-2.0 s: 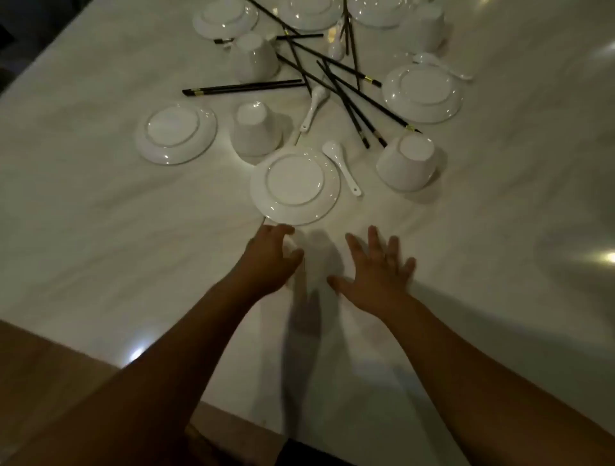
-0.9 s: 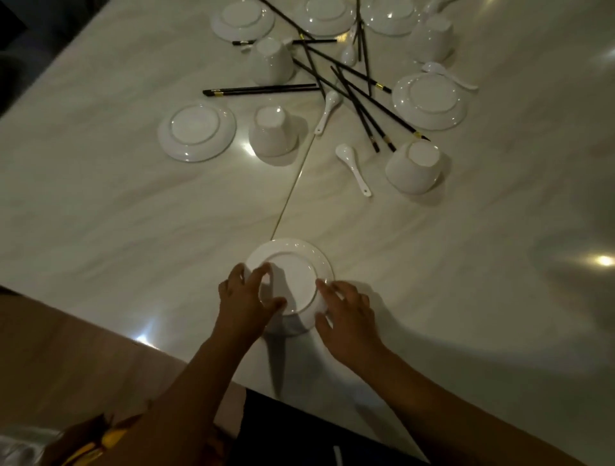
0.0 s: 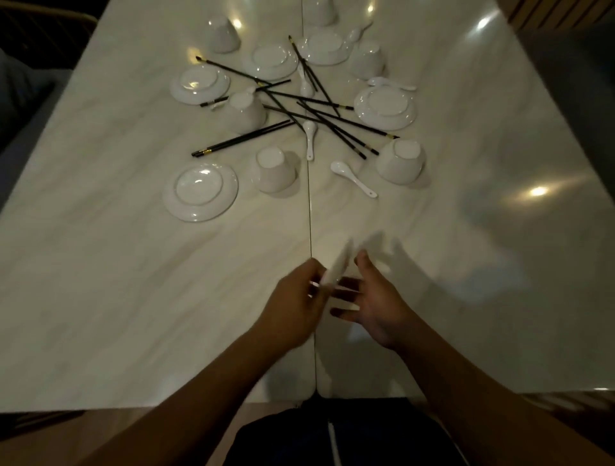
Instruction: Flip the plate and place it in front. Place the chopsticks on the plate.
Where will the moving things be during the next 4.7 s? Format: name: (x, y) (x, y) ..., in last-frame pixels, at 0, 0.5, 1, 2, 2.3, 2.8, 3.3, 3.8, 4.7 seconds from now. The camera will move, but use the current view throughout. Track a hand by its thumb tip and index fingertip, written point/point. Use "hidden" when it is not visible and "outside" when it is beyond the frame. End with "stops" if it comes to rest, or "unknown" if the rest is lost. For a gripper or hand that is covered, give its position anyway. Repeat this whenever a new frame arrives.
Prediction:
white plate with red lettering: (335, 270) (345, 269) (333, 283) (317, 315) (314, 303) (311, 274) stops
left hand: (330, 280)/(328, 283) (329, 298)/(320, 281) (286, 304)/(287, 281) (275, 300)/(280, 293) (274, 293)/(277, 287) (272, 263)/(274, 259) (275, 259)/(273, 258) (237, 164)/(236, 162) (232, 147)/(229, 146)
right hand: (360, 253)/(338, 261) (383, 261)/(374, 256) (367, 301)/(358, 279) (350, 291)/(342, 299) (352, 281)/(350, 285) (347, 253)/(349, 259) (343, 245)/(346, 247) (305, 169)/(304, 169) (295, 178)/(300, 170)

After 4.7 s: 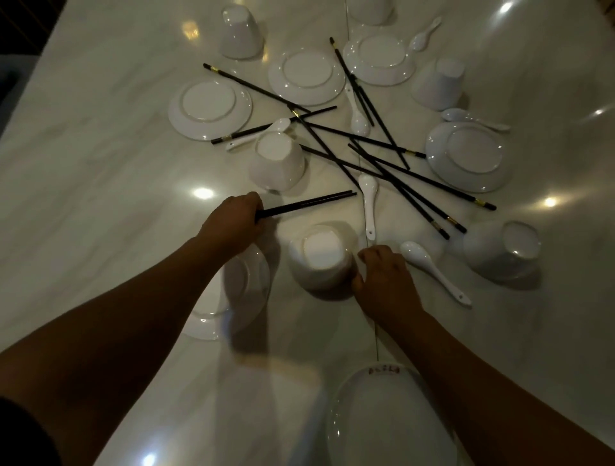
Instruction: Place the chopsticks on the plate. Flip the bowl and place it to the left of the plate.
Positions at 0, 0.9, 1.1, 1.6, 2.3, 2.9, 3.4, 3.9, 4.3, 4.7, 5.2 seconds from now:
pair of black chopsticks: (285, 208) (366, 401) (392, 463) (390, 459) (389, 438) stops
small white bowl: (321, 257) (321, 257) (321, 257) (321, 257) (321, 257) (321, 257) (321, 257) (320, 249) (327, 273) (279, 335) (290, 358)
left hand: (262, 217)/(257, 213) (374, 447)/(386, 426) outside outside outside/(389, 460) outside/(391, 462) (328, 371)/(309, 345) (351, 278)/(334, 222) (352, 284)/(319, 233) (224, 323)/(286, 314) (264, 341)/(289, 335)
right hand: (355, 270)/(359, 254) (454, 408)/(446, 379) (464, 435)/(456, 398) (467, 445)/(462, 400) (464, 451)/(466, 400) (461, 458)/(465, 401) (437, 344)/(436, 322) (410, 312)/(402, 295) (407, 314)/(403, 295) (400, 320)/(403, 294) (399, 326)/(405, 292)

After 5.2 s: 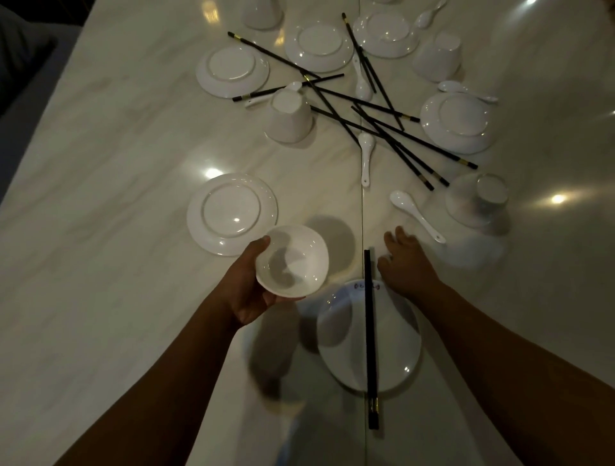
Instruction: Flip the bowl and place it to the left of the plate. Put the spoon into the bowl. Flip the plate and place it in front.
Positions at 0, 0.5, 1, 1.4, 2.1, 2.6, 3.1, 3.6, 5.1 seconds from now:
small white bowl: (291, 260) (303, 266) stops
white ceramic spoon: (417, 215) (417, 215) (410, 208) (406, 225) (307, 288) (305, 291) (302, 288) hidden hidden
left hand: (271, 241)/(291, 242) (283, 240)/(292, 251) (282, 243)/(291, 257) (254, 263)/(267, 271) (262, 316)/(250, 283) (261, 320)/(249, 285) (260, 312)/(247, 288) (352, 293)/(343, 267) outside
right hand: (383, 254)/(390, 230) (379, 258)/(391, 229) (411, 227)/(416, 202) (412, 242)/(415, 233) (306, 300)/(310, 288) (301, 290)/(312, 290) (305, 299)/(304, 300) (405, 316)/(401, 310) outside

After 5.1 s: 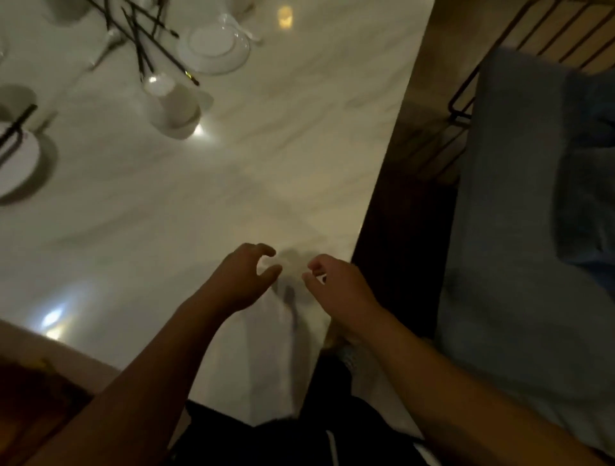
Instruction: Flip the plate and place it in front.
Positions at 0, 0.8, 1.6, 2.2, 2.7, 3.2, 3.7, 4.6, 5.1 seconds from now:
white plate with red lettering: (214, 46) (214, 46) (214, 48) (236, 76) (274, 113) (280, 120) (276, 144) (285, 154) (280, 152)
left hand: (280, 266)/(273, 252) (281, 173)/(269, 168) (254, 108)/(228, 113) (233, 81)/(220, 93) (263, 110)/(260, 116) (283, 130)/(244, 136) (258, 160)/(269, 165) (274, 174)/(275, 180) (264, 171)/(262, 172)
right hand: (303, 270)/(308, 265) (306, 156)/(303, 155) (210, 49)/(187, 21) (228, 67)/(200, 47) (265, 96)/(248, 78) (260, 92)/(264, 84) (294, 114)/(285, 103) (301, 118)/(290, 119) (277, 110)/(272, 114)

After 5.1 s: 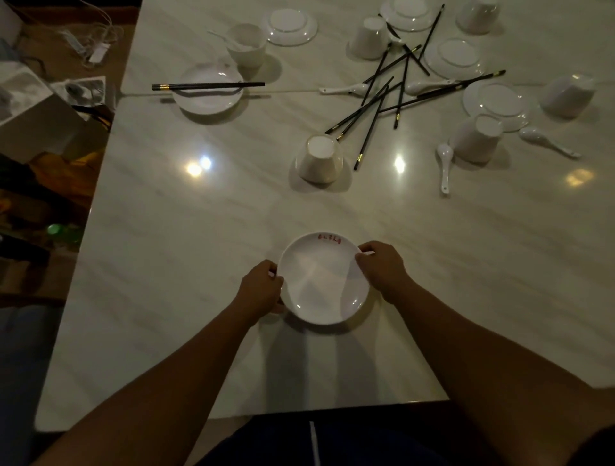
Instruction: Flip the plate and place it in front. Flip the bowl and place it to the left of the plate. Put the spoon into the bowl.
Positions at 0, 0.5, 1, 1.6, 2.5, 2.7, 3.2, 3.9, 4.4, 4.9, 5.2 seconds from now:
white plate with red lettering: (323, 279) (337, 282) (345, 278) (345, 284) stops
small white bowl: (319, 159) (319, 159) (319, 159) (319, 159) (318, 155) (296, 180) (285, 209) (284, 218) (290, 221) stops
left hand: (281, 277)/(282, 275) (298, 288)/(294, 287) (306, 273)/(305, 272) (304, 189)/(295, 181) (329, 149)/(305, 134) (269, 157)/(298, 176) (249, 190)/(259, 205) (259, 188)/(257, 195) (347, 152)/(340, 148) (342, 91)/(343, 85) (345, 90)/(341, 88)
right hand: (359, 254)/(356, 250) (382, 268)/(378, 264) (386, 261)/(387, 260) (362, 211)/(362, 208) (349, 173)/(350, 160) (332, 158)/(320, 163) (309, 197)/(303, 201) (316, 207)/(316, 208) (389, 173)/(390, 169) (386, 156)/(387, 143) (386, 155)/(387, 143)

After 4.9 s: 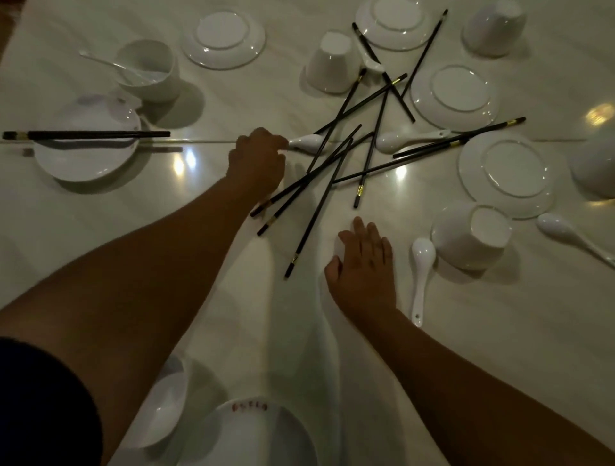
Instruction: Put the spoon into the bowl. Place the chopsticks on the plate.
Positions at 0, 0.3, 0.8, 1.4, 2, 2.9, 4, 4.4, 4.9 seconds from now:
white ceramic spoon: (293, 144) (296, 149) (233, 186) (122, 426) (151, 419) stops
black chopstick with gold band: (309, 180) (309, 180) (309, 180) (309, 180) (309, 180) (307, 183) (257, 357) outside outside
black chopstick with gold band: (319, 207) (319, 207) (319, 207) (319, 207) (319, 207) (320, 207) (304, 385) outside outside
left hand: (278, 151)/(284, 140) (287, 145)/(285, 139) (224, 196)/(229, 201) (115, 430)/(124, 440) (146, 411)/(144, 407) (261, 243)/(259, 232) (230, 442)/(230, 435) outside outside
right hand: (335, 260)/(342, 232) (335, 258)/(341, 232) (329, 267)/(342, 232) (242, 364)/(262, 314) (244, 368)/(264, 316) (308, 213)/(324, 222) (300, 403)/(305, 401) outside outside

